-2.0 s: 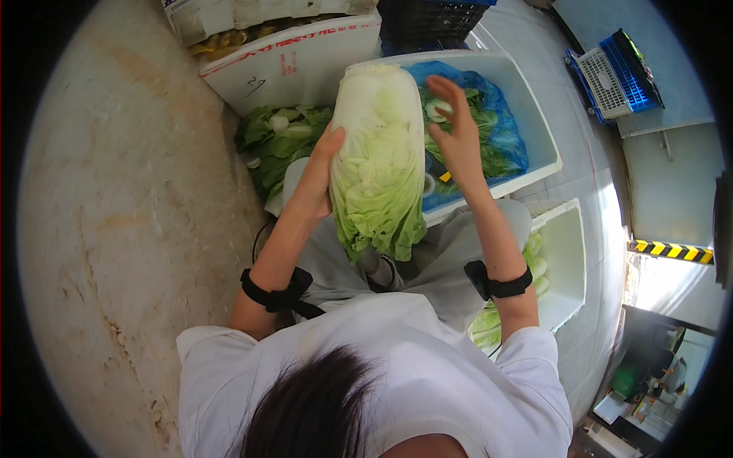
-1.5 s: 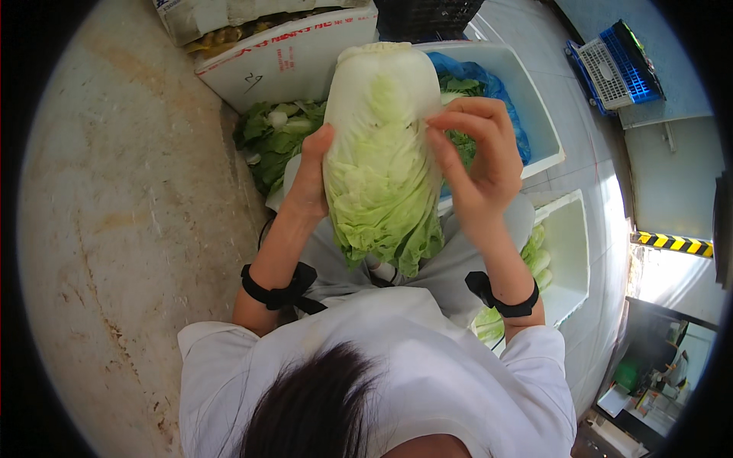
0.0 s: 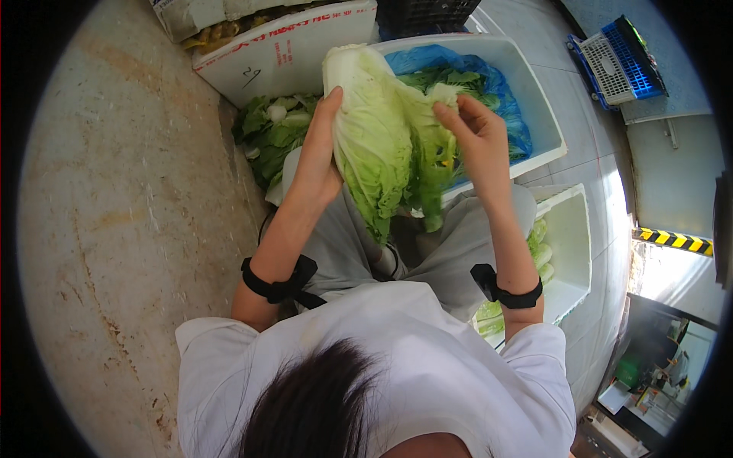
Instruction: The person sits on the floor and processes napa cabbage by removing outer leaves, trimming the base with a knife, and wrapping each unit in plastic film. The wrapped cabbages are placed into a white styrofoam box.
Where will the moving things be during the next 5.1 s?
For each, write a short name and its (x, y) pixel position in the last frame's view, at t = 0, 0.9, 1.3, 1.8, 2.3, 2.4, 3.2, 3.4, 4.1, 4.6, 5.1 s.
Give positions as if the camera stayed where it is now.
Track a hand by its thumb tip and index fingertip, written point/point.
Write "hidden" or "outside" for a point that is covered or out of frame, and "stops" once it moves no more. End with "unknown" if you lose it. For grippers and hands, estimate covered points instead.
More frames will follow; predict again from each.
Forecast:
napa cabbage: (370, 140) (377, 153) (377, 154) (386, 150) (391, 140) (390, 143) (396, 133) (405, 134) (403, 149) (438, 152) (451, 154)
large outer cabbage leaf: (429, 147) (461, 151) (454, 148) (412, 90) stops
left hand: (336, 90)/(363, 91) (340, 90)/(377, 100) (339, 92)/(376, 100) (337, 97)/(376, 101) (331, 105)/(367, 99) (328, 103)/(366, 100) (414, 128)/(369, 88) (412, 128)/(376, 88) (378, 111)/(384, 107) (392, 129)/(389, 98) (389, 117)/(383, 96)
right hand: (437, 106)/(439, 112) (466, 86)/(457, 97) (466, 84)/(454, 91) (476, 88)/(446, 85) (432, 156)/(410, 106) (450, 162)/(413, 113) (383, 181)/(434, 91) (392, 186)/(442, 92) (456, 121)/(444, 96) (473, 125)/(431, 113) (481, 125)/(427, 113)

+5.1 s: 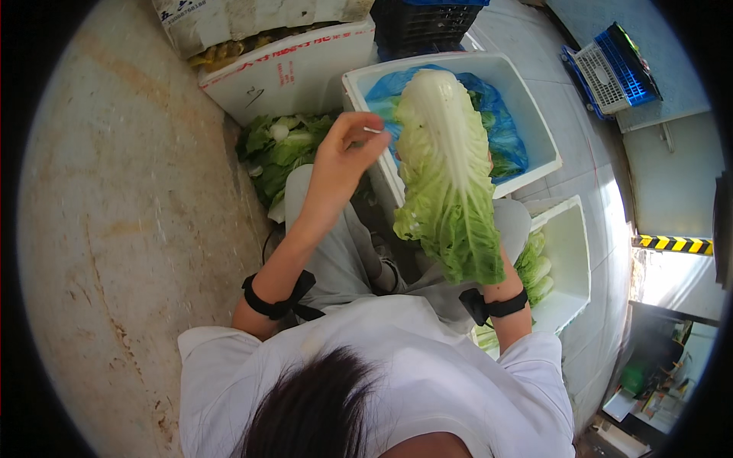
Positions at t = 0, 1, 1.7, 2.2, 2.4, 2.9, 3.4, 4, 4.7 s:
napa cabbage: (446, 172) (438, 179) (436, 182) (342, 187) (344, 181) (344, 163) (333, 163) (331, 169) (373, 158)
black and yellow utility knife: (433, 164) (433, 164) (433, 164) (433, 164) (433, 164) (433, 164) (416, 154) (444, 140) (353, 96)
left hand: (385, 138)/(379, 118) (401, 146)/(368, 100) (337, 113)/(343, 109) (316, 150)/(349, 151) (316, 152)/(344, 149) (348, 192)/(315, 134) (315, 177)/(309, 142) (281, 138)/(328, 125) (310, 126)/(342, 123)
right hand: (473, 143)/(422, 133) (456, 149)/(409, 141) (452, 158)/(408, 146) (432, 133)/(433, 126) (432, 132)/(439, 136) (431, 165)/(437, 161) (432, 171)/(438, 164) (446, 133)/(450, 146) (393, 110)/(386, 131)

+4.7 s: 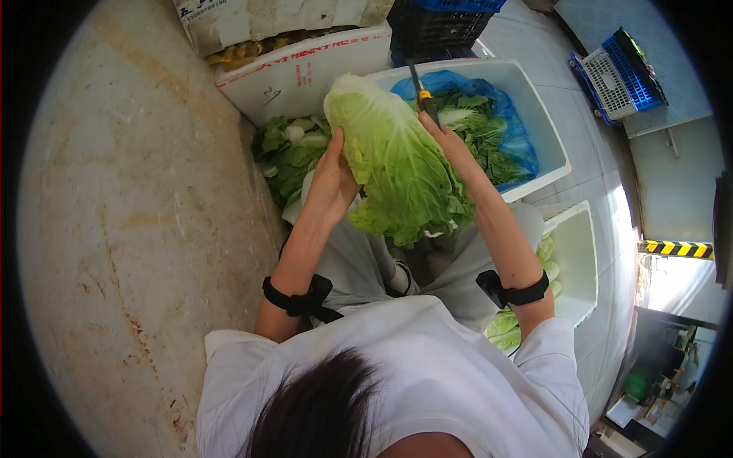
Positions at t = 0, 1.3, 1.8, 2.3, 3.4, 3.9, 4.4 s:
napa cabbage: (395, 160) hidden (366, 184) (378, 185) (369, 189) (334, 172) (326, 179)
black and yellow utility knife: (425, 100) (661, 287) (659, 330) (389, 107) (365, 126) (244, 151) (244, 160)
right hand: (417, 115)/(408, 135) (694, 307)/(687, 294) (697, 278)/(693, 263) (387, 173)/(400, 142) (395, 171)/(411, 149) (396, 199)/(411, 160) (389, 184)/(408, 149)

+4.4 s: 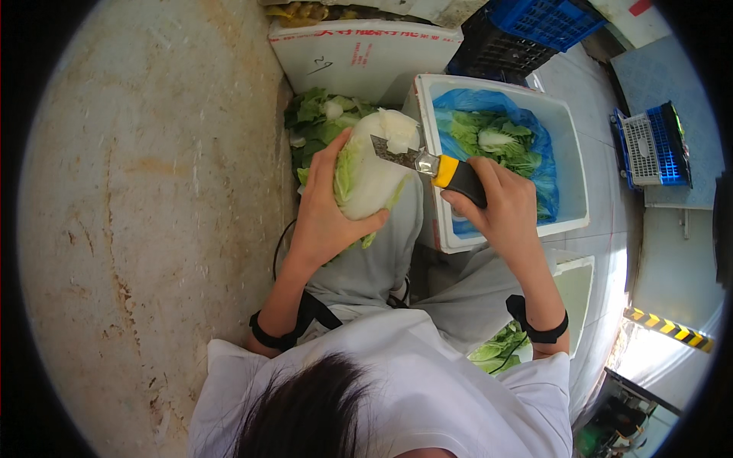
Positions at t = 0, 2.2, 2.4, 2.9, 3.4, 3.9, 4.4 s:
napa cabbage: (372, 172) (360, 183) (352, 158) (360, 168) (372, 149) (361, 142) (375, 156)
black and yellow utility knife: (444, 172) (418, 138) (437, 133) (483, 140) (459, 171) (449, 162) (444, 140)
left hand: (381, 210)/(347, 132) (373, 191)/(344, 135) (365, 188)/(330, 123) (361, 215)/(340, 128) (380, 197)/(339, 112) (369, 182)/(328, 109) (380, 192)/(348, 121)
right hand: (438, 197)/(466, 167) (425, 155)/(453, 158) (432, 138)/(454, 158) (476, 164)/(491, 140) (455, 202)/(489, 174) (443, 190)/(484, 178) (440, 161)/(475, 158)

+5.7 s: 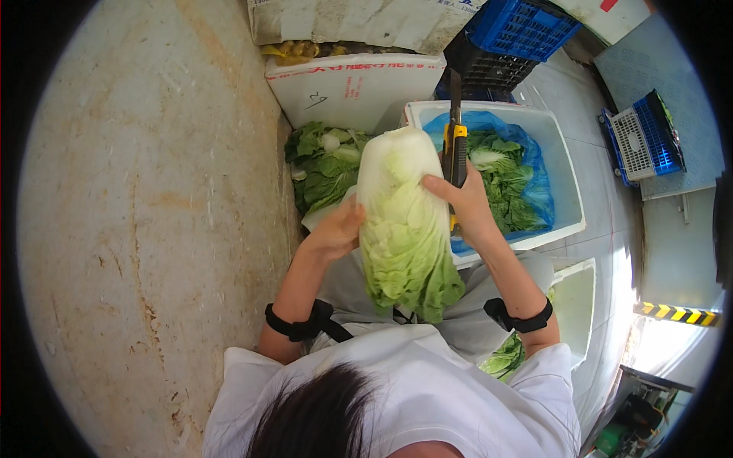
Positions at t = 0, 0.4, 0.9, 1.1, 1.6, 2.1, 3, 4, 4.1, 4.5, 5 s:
napa cabbage: (407, 220) (411, 211) (394, 212) (389, 214) (375, 182) (374, 184) (380, 183) (374, 208) (371, 208) (384, 211) (348, 214)
black and yellow utility knife: (456, 143) (449, 152) (480, 182) (484, 183) (445, 211) (443, 199) (454, 153) (450, 193) (448, 190) (430, 144) (522, 180)
left hand: (362, 205)/(384, 181) (421, 229)/(383, 165) (418, 233)/(369, 169) (414, 238)/(362, 165) (386, 213)/(340, 148) (383, 215)/(340, 151) (400, 224)/(340, 150) (387, 259)/(350, 164) (388, 258)/(351, 161) (394, 260)/(360, 165) (339, 217)/(331, 181)
right hand: (419, 179)/(429, 158) (403, 186)/(446, 170) (437, 205)/(454, 189) (453, 210)/(459, 189) (451, 240)/(469, 200) (451, 227)/(471, 196) (459, 170)/(466, 168) (451, 221)/(463, 172) (449, 215)/(461, 170) (436, 151)/(436, 157) (517, 193)/(525, 181)

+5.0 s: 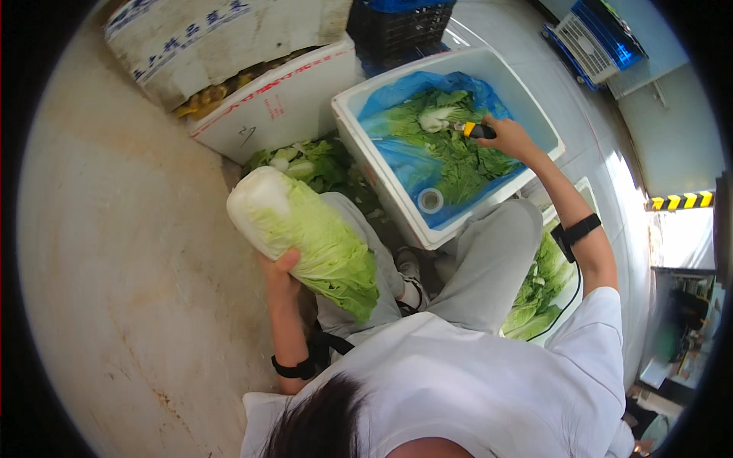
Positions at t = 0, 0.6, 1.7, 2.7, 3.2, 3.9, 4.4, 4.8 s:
napa cabbage: (304, 240) (349, 211) (378, 253) (380, 258) (377, 262) (375, 264) (394, 250) (392, 237)
roll of clear plastic film: (431, 202) (431, 199) (479, 182) (438, 181) (443, 199) (427, 192) (439, 174) (459, 258)
left hand: (291, 250)/(278, 213) (342, 202)/(325, 182) (318, 259)/(386, 173) (323, 274)/(385, 188) (335, 294)/(382, 204) (349, 290)/(381, 206) (368, 255)/(385, 189) (391, 214)/(382, 179)
right hand: (476, 143)/(482, 127) (441, 216)/(437, 207) (492, 178)/(461, 161) (436, 194)/(437, 182) (440, 187)/(442, 176) (460, 150)/(458, 148) (437, 172)/(432, 178) (454, 231)/(460, 213)

